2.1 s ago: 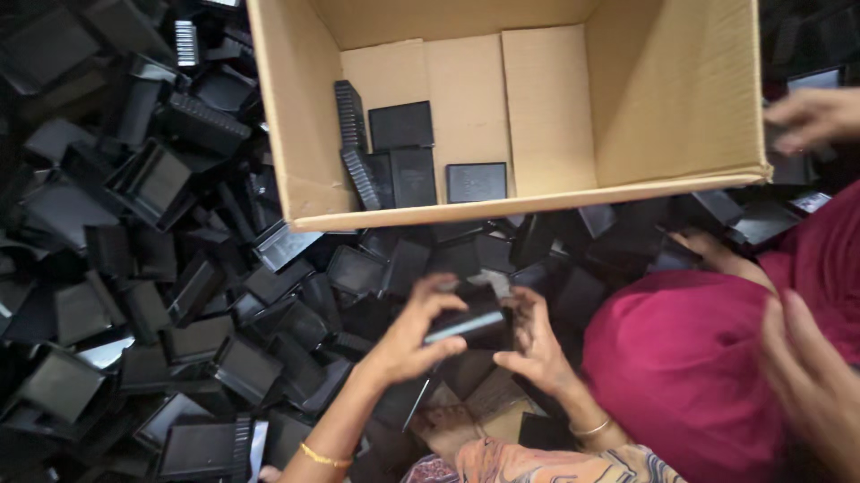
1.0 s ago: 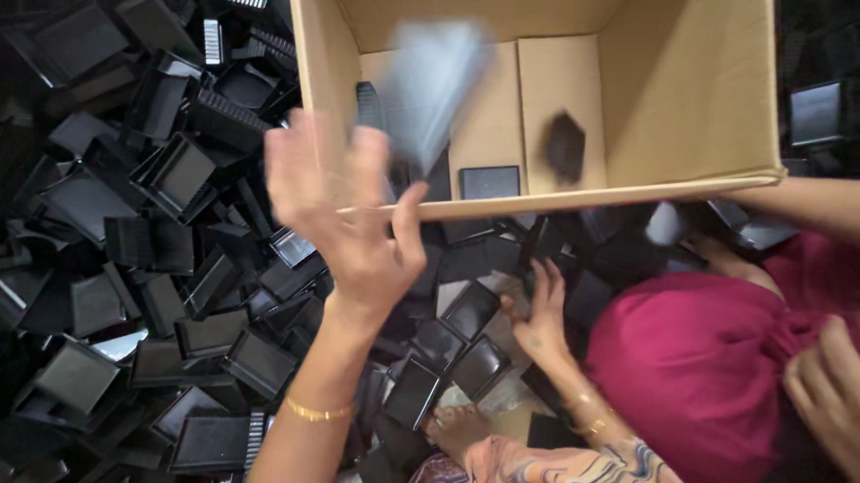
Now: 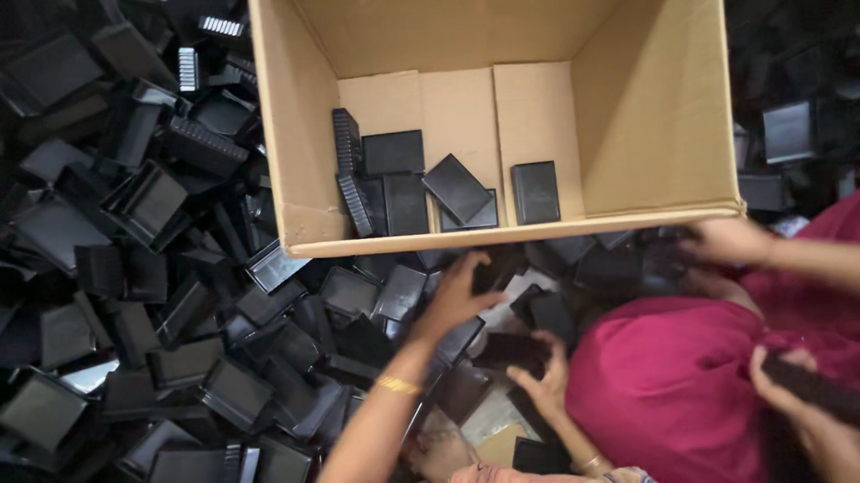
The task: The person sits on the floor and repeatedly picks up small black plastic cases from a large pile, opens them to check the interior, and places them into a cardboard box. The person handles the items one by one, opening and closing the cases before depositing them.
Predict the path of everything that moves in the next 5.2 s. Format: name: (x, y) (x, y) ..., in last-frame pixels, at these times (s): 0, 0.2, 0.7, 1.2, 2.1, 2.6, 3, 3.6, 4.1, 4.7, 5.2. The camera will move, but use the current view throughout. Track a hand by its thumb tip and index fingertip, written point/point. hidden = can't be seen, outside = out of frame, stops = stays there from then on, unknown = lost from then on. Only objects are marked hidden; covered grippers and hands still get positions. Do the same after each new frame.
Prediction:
black plastic case: (513, 354) (482, 334) (471, 345) (487, 335) (474, 161) stops
black plastic case: hidden hidden hidden hidden hidden hidden (498, 342) (484, 355) (484, 345) (485, 339) (384, 52)
left hand: (502, 297)/(487, 262) (477, 372)/(483, 325) (474, 382)/(469, 337) (467, 363)/(457, 323) (484, 338)/(491, 299) (484, 376)/(484, 363) (461, 372)/(491, 343) (477, 405)/(471, 378) (474, 392)/(467, 370) (449, 363)/(458, 325) (449, 260)/(443, 239)
right hand: (512, 351)/(548, 299) (508, 358)/(529, 300) (508, 369)/(525, 292) (528, 328)/(519, 293) (553, 315)/(590, 287) (553, 319)/(574, 295) (530, 329)/(508, 306) (521, 356)/(499, 303) (516, 366)/(511, 306) (514, 341)/(503, 313) (756, 271)/(729, 257)

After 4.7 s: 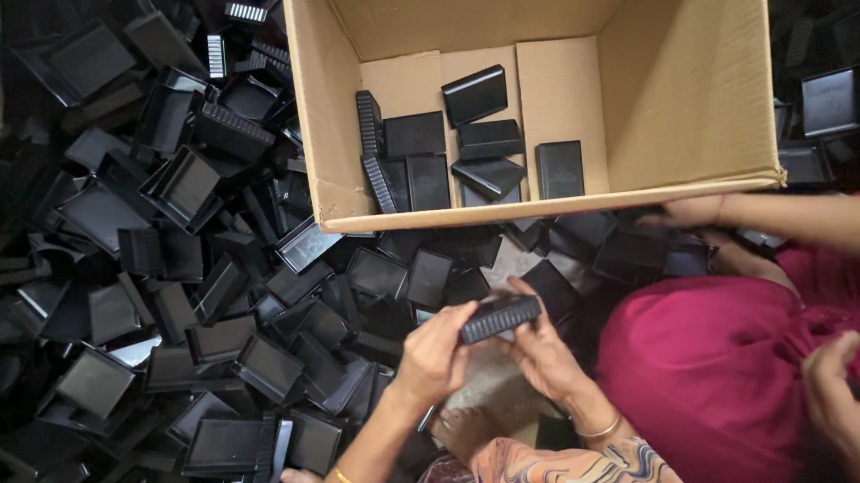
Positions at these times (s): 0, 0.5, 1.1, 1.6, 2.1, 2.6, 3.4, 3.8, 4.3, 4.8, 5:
black plastic case: (499, 319) (399, 29) (427, 112) stops
black plastic case: hidden hidden (540, 310) (477, 336) (482, 327) (495, 313) (395, 96) stops
black plastic case: hidden hidden hidden hidden hidden hidden (519, 305) (533, 284) (543, 294) (487, 334) (502, 322)
left hand: (463, 343)/(472, 306) (463, 240)/(457, 219) (466, 304)/(480, 285) (464, 326)/(468, 309) (493, 355)/(479, 309) (475, 344)/(469, 308) (462, 347)/(472, 320) (495, 354)/(501, 337) (473, 351)/(468, 314) (494, 380)/(493, 323) (484, 373)/(478, 318)
right hand: (528, 324)/(518, 296) (781, 255)/(754, 241) (532, 330)/(568, 280) (515, 329)/(501, 296) (509, 345)/(517, 281) (523, 317)/(516, 287) (518, 328)/(530, 311) (526, 317)/(572, 285) (533, 325)/(591, 287) (504, 363)/(513, 291) (527, 332)/(524, 285)

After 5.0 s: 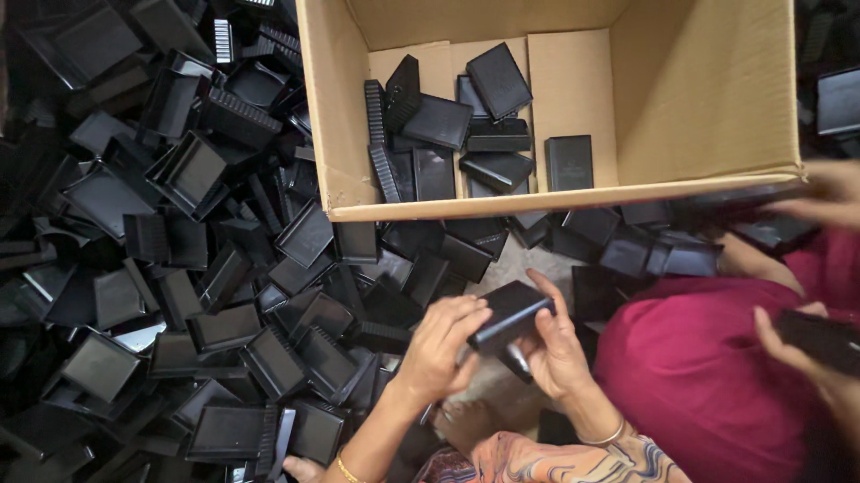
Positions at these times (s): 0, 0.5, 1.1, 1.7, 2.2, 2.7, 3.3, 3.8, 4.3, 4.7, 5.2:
black plastic case: (508, 315) (445, 35) (422, 94) stops
black plastic case: hidden hidden (518, 358) (528, 337) (489, 326) (490, 333) (502, 324) (457, 140) (462, 170) stops
black plastic case: hidden hidden hidden hidden hidden hidden hidden hidden (525, 325) (519, 318) (500, 328)
left hand: (489, 365)/(484, 310) (442, 196)/(425, 162) (515, 279)/(534, 249) (419, 281)/(419, 266) (501, 342)/(481, 300) (505, 356)/(493, 315) (475, 347)/(471, 311) (438, 233)/(427, 214) (458, 337)/(448, 288) (454, 312)/(420, 293) (489, 375)/(494, 321)
right hand: (533, 325)/(531, 279) (486, 350)/(503, 291) (510, 391)/(541, 338) (536, 352)/(561, 297) (515, 340)/(514, 282) (516, 358)/(519, 285) (528, 320)/(525, 294) (528, 349)/(570, 307) (524, 374)/(513, 314) (524, 351)/(529, 305) (519, 350)/(538, 279)

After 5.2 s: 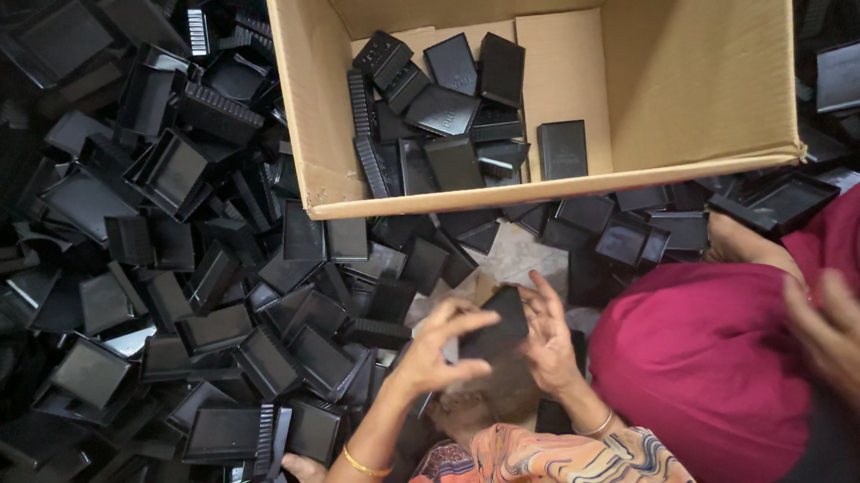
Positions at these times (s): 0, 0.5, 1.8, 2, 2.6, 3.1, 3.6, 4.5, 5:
black plastic case: (493, 329) (498, 329) (385, 117) stops
black plastic case: hidden hidden (507, 327) (515, 326) (486, 310) (505, 311) (425, 52) (451, 57) (451, 57)
left hand: (486, 371)/(490, 316) (490, 373)/(489, 322) (448, 273)/(432, 236) (435, 289)/(434, 254) (475, 351)/(483, 296) (475, 353)/(477, 308) (400, 210)/(389, 175) (473, 337)/(462, 288) (489, 356)/(465, 297)
right hand: (515, 344)/(533, 272) (517, 367)/(545, 285) (503, 353)/(515, 291) (522, 356)/(518, 301) (507, 342)/(545, 263) (536, 313)/(544, 260) (533, 275)/(574, 254) (507, 345)/(494, 287) (515, 339)/(512, 276)

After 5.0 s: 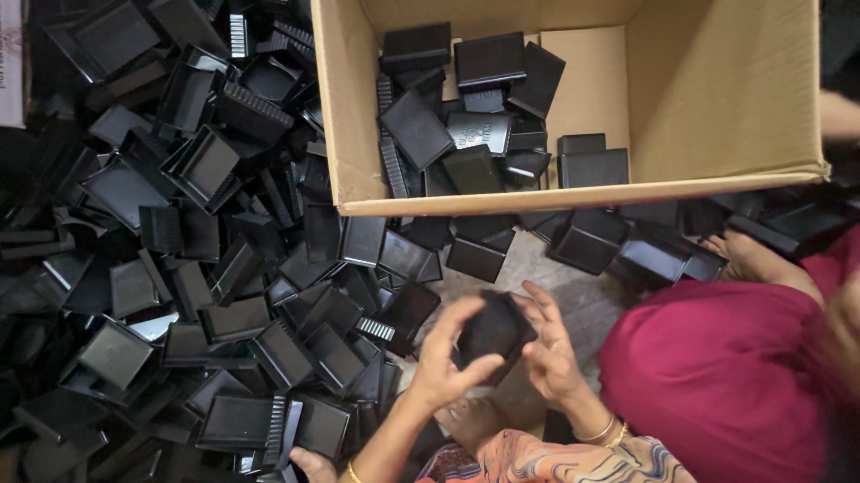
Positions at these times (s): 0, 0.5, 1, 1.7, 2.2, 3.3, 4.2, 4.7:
black plastic case: (492, 335) (493, 334) (498, 304) (416, 176) stops
black plastic case: hidden hidden hidden (529, 265) (514, 286) (500, 310) (559, 115) (559, 115)
black plastic case: hidden hidden hidden hidden hidden hidden (517, 322) (494, 337)
left hand: (498, 363)/(477, 304) (505, 375)/(492, 316) (462, 320)/(477, 279) (469, 286)/(482, 260) (471, 317)/(451, 270) (467, 339)/(470, 299) (474, 257)/(475, 232) (479, 359)/(496, 315)
right hand: (525, 348)/(524, 286) (520, 331)/(515, 285) (507, 305)/(521, 278) (518, 286)/(539, 270) (499, 297)/(528, 261) (514, 312)/(513, 282) (518, 343)/(536, 308) (509, 362)/(526, 292)

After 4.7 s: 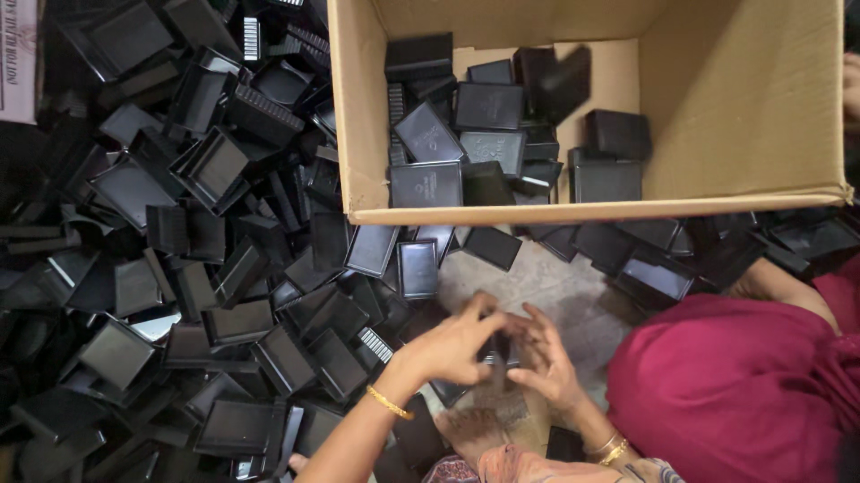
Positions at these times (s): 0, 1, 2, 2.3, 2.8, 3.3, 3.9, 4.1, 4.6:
black plastic case: (500, 346) (500, 334) (420, 120) stops
black plastic case half: (492, 247) (492, 247) (486, 268) (485, 286) (472, 304) (480, 319) (424, 327) (433, 329) (482, 351)
left hand: (484, 368)/(502, 323) (469, 354)/(494, 308) (476, 278)/(493, 252) (481, 309)/(483, 267) (484, 332)/(456, 285) (484, 348)/(477, 300) (433, 334)/(407, 298) (434, 342)/(408, 304) (480, 390)/(474, 337)
right hand: (514, 371)/(533, 301) (530, 326)/(530, 301) (548, 321)/(559, 325) (509, 347)/(536, 336) (520, 304)/(552, 268) (517, 339)/(527, 289) (493, 415)/(453, 360) (508, 398)/(474, 354) (496, 385)/(513, 293)

